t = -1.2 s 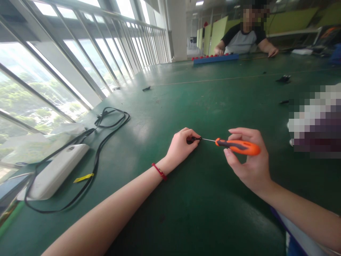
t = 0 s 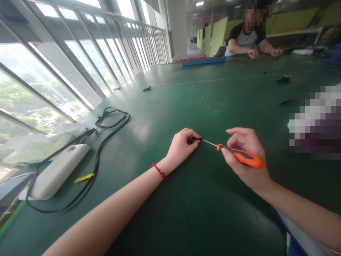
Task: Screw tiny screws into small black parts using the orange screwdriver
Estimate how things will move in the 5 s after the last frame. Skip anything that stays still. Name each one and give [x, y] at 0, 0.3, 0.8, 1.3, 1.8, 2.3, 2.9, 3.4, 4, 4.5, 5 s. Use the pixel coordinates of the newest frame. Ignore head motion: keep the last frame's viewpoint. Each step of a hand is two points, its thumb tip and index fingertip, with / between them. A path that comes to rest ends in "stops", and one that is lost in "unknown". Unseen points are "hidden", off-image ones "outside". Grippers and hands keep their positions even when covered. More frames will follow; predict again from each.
orange and black screwdriver: [238, 154] [238, 146] [237, 155] [237, 148] [237, 157] [237, 155] [237, 155] [237, 154] [238, 155] [240, 154] [239, 152]
right hand: [222, 149]/[225, 138] [224, 149]/[228, 136] [222, 150]/[223, 143] [225, 149]/[228, 140] [223, 150]/[225, 139] [221, 150]/[223, 146] [222, 149]/[226, 139] [222, 149]/[224, 145] [224, 148]/[228, 137] [222, 148]/[224, 143] [223, 148]/[225, 142]

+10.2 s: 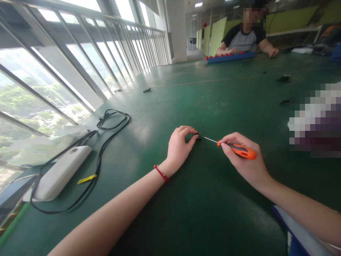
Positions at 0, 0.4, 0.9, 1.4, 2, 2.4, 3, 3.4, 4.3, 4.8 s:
orange and black screwdriver: [235, 148] [235, 147] [234, 147] [233, 147] [232, 148] [232, 148] [232, 148] [237, 147] [240, 153] [240, 155]
small black plastic part: [196, 137] [197, 141] [138, 117] [129, 127] [127, 127] [127, 127] [148, 119] [196, 138] [194, 141] [193, 141]
left hand: [196, 136]/[198, 136] [198, 144]/[200, 145] [143, 118]/[141, 118] [131, 128]/[128, 128] [127, 127]/[124, 126] [128, 127]/[125, 127] [150, 123]/[148, 122] [197, 141]/[200, 139] stops
right hand: [222, 145]/[221, 147] [222, 144]/[221, 146] [221, 145]/[221, 146] [220, 145]/[219, 146] [220, 146]/[219, 146] [219, 146]/[219, 146] [219, 146]/[219, 146] [225, 144]/[223, 144] [226, 148]/[225, 151] [226, 150]/[224, 153]

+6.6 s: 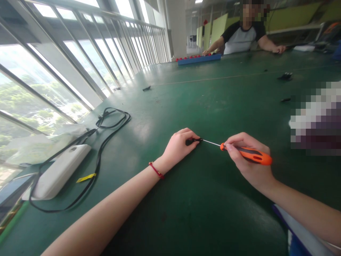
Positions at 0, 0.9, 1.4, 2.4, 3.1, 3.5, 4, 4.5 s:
right hand: [226, 146]/[227, 149] [224, 146]/[228, 144] [225, 146]/[229, 142] [223, 148]/[227, 143] [224, 148]/[230, 138] [224, 148]/[229, 140] [224, 147]/[228, 141] [224, 149]/[229, 138]

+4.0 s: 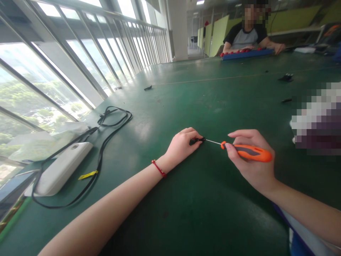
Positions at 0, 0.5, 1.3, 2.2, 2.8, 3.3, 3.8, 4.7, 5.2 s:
orange and black screwdriver: [244, 150] [245, 153] [241, 153] [240, 148] [241, 151] [240, 148] [241, 148] [237, 151] [235, 138]
left hand: [200, 142]/[203, 142] [200, 142]/[203, 141] [199, 140]/[201, 140] [198, 140]/[200, 140] [198, 140]/[201, 140] [199, 140]/[201, 139] [198, 140]/[201, 139] [197, 139]/[200, 138] [197, 135]/[200, 135]
right hand: [225, 146]/[229, 139] [226, 147]/[231, 136] [224, 147]/[229, 139] [225, 145]/[228, 139] [224, 146]/[226, 139] [226, 146]/[228, 141] [224, 147]/[229, 136] [224, 147]/[227, 139] [224, 140]/[230, 130]

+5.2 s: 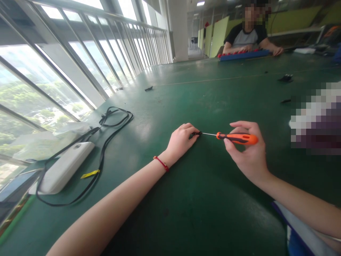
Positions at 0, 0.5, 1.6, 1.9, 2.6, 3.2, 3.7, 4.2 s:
orange and black screwdriver: [234, 137] [234, 140] [236, 144] [237, 136] [236, 139] [236, 144] [234, 135] [235, 146]

